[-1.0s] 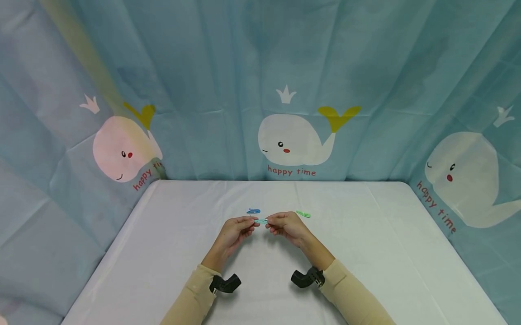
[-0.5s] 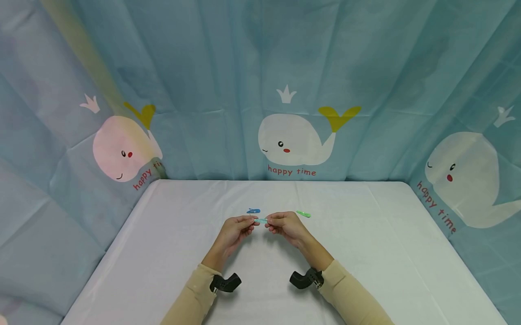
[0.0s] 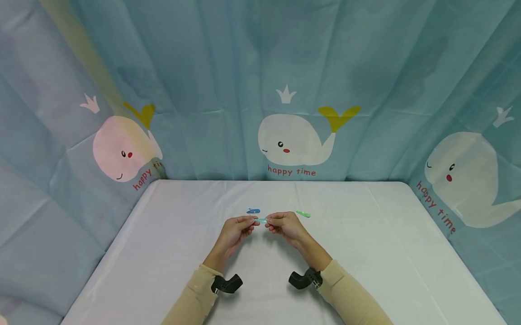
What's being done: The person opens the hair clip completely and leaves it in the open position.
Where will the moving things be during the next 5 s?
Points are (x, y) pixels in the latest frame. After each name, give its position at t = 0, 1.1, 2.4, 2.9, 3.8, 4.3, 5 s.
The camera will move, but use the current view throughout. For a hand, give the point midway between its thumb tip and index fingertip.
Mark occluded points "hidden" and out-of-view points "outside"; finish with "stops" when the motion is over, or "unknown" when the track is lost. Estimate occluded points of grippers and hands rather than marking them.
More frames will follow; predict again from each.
teal hair clip: (261, 220) (261, 220) (258, 223) (255, 223) (253, 226) stops
left hand: (250, 220) (249, 220) (248, 223) (245, 225) (242, 230) (241, 231) (244, 227)
right hand: (260, 222) (260, 222) (257, 224) (255, 223) (253, 227) (252, 228) (261, 223)

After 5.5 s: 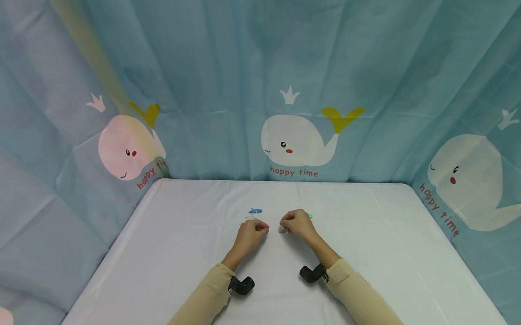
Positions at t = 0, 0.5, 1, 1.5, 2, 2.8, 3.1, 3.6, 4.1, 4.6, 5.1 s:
pink hair clip: (283, 230) (286, 229) (286, 229) (285, 229) (284, 226) (284, 223) (284, 221) (283, 219) stops
left hand: (263, 231) (274, 228) (276, 232) (275, 234) (274, 228) (275, 225) (275, 223) (273, 220) stops

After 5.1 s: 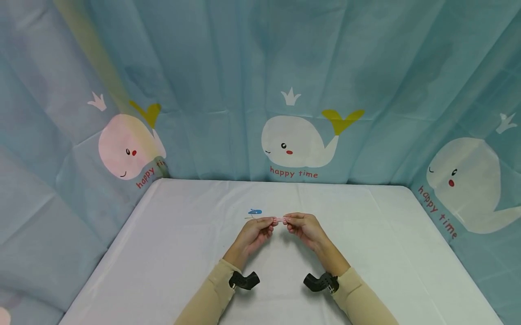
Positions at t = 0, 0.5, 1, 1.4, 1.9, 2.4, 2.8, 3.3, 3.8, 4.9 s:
pink hair clip: (280, 219) (281, 220) (280, 221) (279, 221) (278, 213) stops
left hand: (270, 221) (271, 221) (270, 221) (269, 221) (268, 212) (269, 211) (268, 213) (267, 213) (269, 210) (284, 218)
right hand: (279, 220) (280, 221) (279, 221) (280, 222) (278, 215) (279, 205) (276, 205) (276, 207) (280, 204) (292, 221)

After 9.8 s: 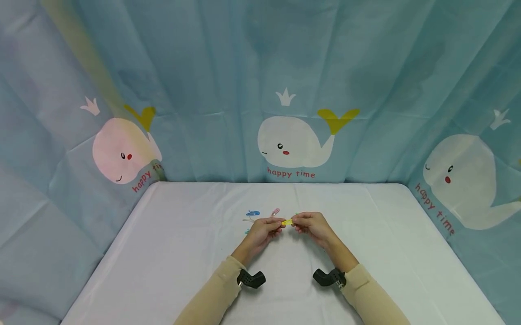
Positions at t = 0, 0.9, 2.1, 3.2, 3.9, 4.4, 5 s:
left hand: (279, 223) (277, 222) (278, 223) (278, 221) (275, 220) (270, 219) (267, 224)

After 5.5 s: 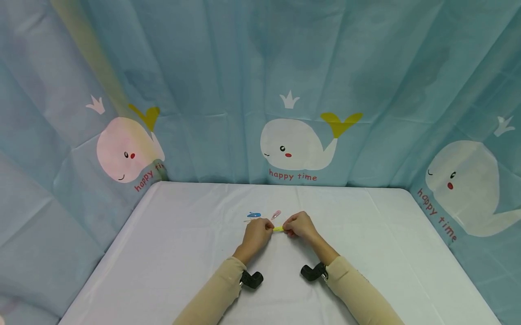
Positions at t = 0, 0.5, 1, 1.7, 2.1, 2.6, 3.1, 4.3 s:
left hand: (268, 231) (270, 226) (286, 222) (295, 217) (296, 218) (297, 217) (296, 219) (292, 223)
right hand: (279, 229) (287, 225) (300, 217) (306, 220) (308, 223) (307, 223) (305, 221) (300, 221)

